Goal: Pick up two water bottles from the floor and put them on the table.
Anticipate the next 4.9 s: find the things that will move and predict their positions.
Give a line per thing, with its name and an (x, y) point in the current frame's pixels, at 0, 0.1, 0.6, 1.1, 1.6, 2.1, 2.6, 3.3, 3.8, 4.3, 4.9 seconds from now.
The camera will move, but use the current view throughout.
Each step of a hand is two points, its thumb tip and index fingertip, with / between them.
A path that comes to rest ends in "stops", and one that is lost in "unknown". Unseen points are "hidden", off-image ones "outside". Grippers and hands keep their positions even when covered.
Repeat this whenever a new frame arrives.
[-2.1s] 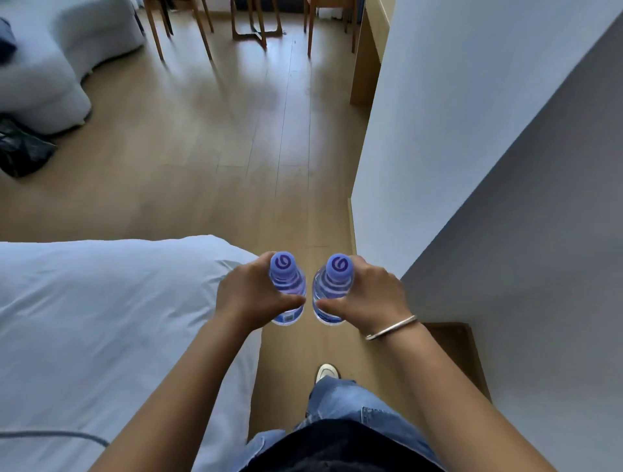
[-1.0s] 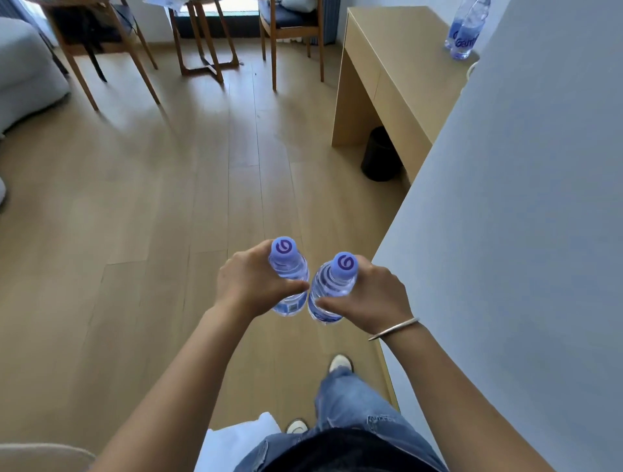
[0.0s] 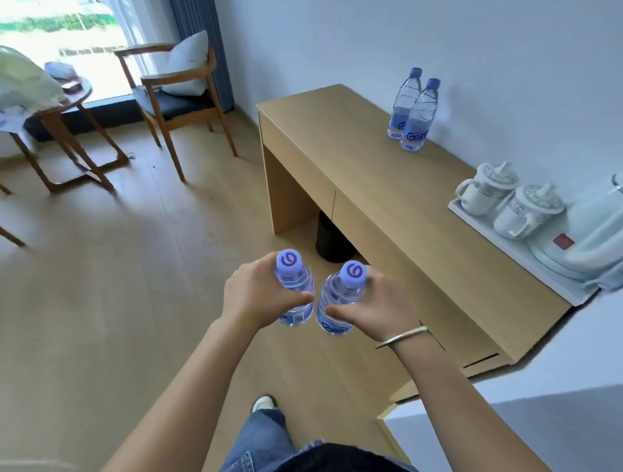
clear water bottle with purple cap: (293, 288) (282, 252) (314, 161) (360, 114) (381, 94) (388, 96) (383, 98) hidden hidden hidden hidden
clear water bottle with purple cap: (342, 297) (329, 267) (346, 178) (379, 134) (394, 113) (400, 106) (399, 110) hidden hidden hidden hidden
left hand: (314, 294)/(295, 273) (302, 262)/(288, 240) (325, 179)/(315, 163) (367, 126)/(361, 121) (392, 105)/(390, 101) (395, 110)/(393, 98) (389, 135)/(395, 129) (400, 371)/(422, 382) outside outside unknown
right hand: (327, 305)/(342, 286) (315, 275)/(330, 259) (333, 182)/(351, 175) (371, 135)/(386, 135) (388, 112)/(402, 118) (390, 105)/(415, 110) (403, 135)/(419, 140) (385, 413)/(384, 423) outside unknown

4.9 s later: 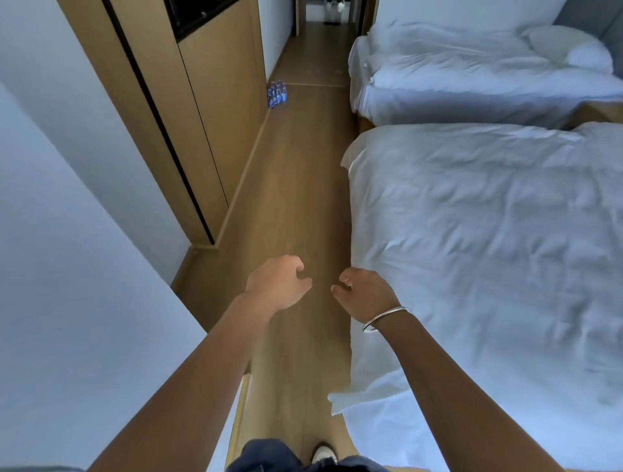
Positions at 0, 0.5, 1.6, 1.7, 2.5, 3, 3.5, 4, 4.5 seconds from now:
left hand: (309, 274)/(301, 262) (307, 180)/(300, 178) (327, 85)/(321, 87) (325, 80)/(320, 83) (305, 49)/(301, 52) (308, 33)/(305, 36) (300, 27)/(298, 30) (294, 20)/(293, 21) (299, 21)/(297, 20)
right hand: (336, 283)/(342, 284) (328, 187)/(333, 192) (339, 84)/(340, 88) (338, 80)/(339, 84) (315, 50)/(317, 54) (316, 36)/(318, 39) (308, 27)/(309, 30) (304, 22)/(306, 25) (308, 20)/(308, 24)

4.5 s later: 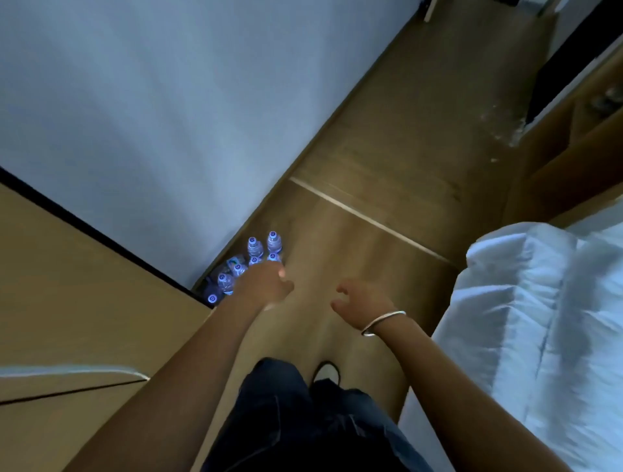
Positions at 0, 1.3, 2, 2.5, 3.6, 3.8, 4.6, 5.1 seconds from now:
clear water bottle with purple cap: (274, 260) (274, 260) (274, 263) (276, 264) outside outside outside hidden
clear water bottle with purple cap: (274, 242) (274, 242) (274, 242) (281, 245) (217, 406) outside outside hidden
left hand: (289, 283)/(280, 287) (286, 261)/(271, 265) (285, 262)/(266, 260) (284, 262)/(269, 262) (238, 457)/outside outside unknown
right hand: (330, 300)/(337, 288) (308, 246)/(306, 243) (280, 249)/(267, 237) (285, 249)/(276, 241) (243, 403)/(203, 409) outside outside unknown

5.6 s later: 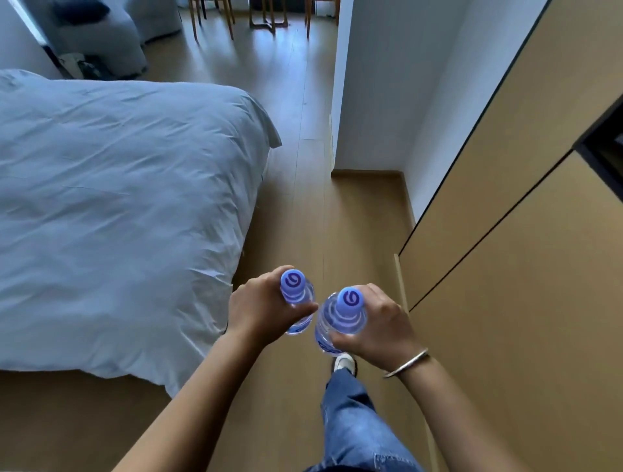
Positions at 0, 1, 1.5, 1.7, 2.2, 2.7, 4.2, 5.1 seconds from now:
clear water bottle with purple cap: (297, 302) (301, 95) (283, 58) (285, 43) (278, 9) outside outside outside
clear water bottle with purple cap: (341, 319) (325, 109) (303, 64) (303, 48) (293, 19) outside outside outside
left hand: (320, 304)/(298, 282) (314, 94)/(301, 94) (294, 56)/(284, 56) (294, 41)/(285, 41) (286, 10)/(277, 7) outside outside outside
right hand: (325, 332)/(339, 303) (317, 107)/(325, 102) (296, 62)/(303, 59) (296, 46)/(302, 41) (288, 18)/(293, 16) outside outside outside

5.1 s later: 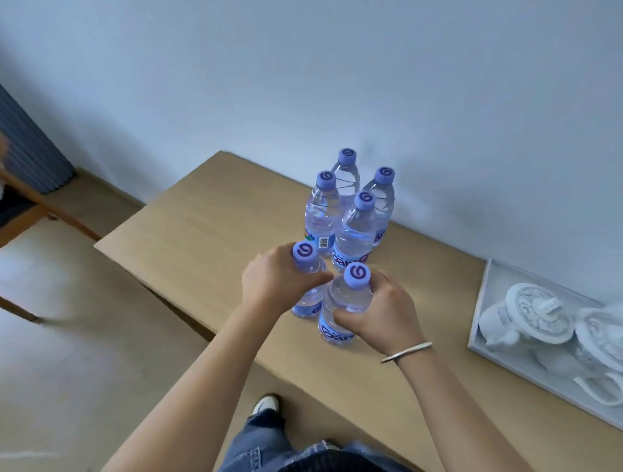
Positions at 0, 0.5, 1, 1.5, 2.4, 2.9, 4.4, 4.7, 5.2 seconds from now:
clear water bottle with purple cap: (308, 279) (310, 236) (311, 239) (311, 239) hidden hidden hidden hidden hidden
clear water bottle with purple cap: (346, 303) (339, 266) (337, 270) (337, 270) hidden hidden hidden hidden hidden
left hand: (332, 271)/(302, 271) (336, 220)/(313, 221) (313, 276)/(295, 265) (397, 417)/(395, 382) unknown
right hand: (330, 306)/(344, 278) (325, 264)/(349, 253) (322, 287)/(368, 272) outside unknown

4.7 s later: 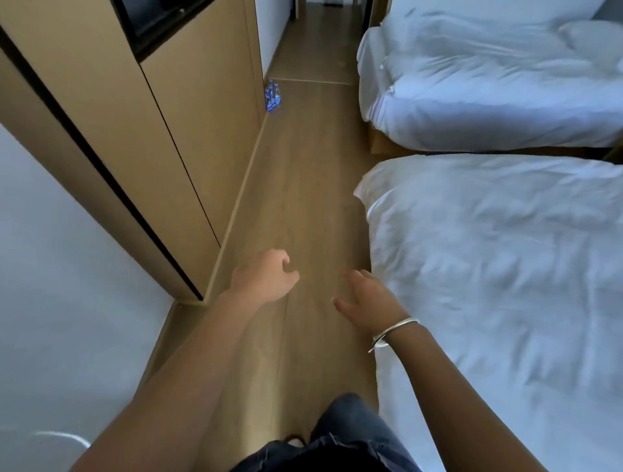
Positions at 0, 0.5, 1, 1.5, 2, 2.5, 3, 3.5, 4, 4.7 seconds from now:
left hand: (296, 269)/(288, 259) (322, 166)/(313, 164) (319, 113)/(312, 114) (308, 60)/(303, 62) (322, 44)/(317, 46) (314, 26)/(310, 29) (302, 12)/(300, 16) (307, 7)/(305, 7) (295, 6)/(293, 11) (280, 23)/(275, 29)
right hand: (334, 297)/(342, 272) (350, 180)/(354, 172) (343, 125)/(344, 120) (323, 74)/(327, 72) (336, 51)/(337, 51) (327, 29)/(328, 29) (314, 14)/(315, 15) (318, 5)/(317, 7) (307, 2)/(306, 4) (285, 11)/(282, 16)

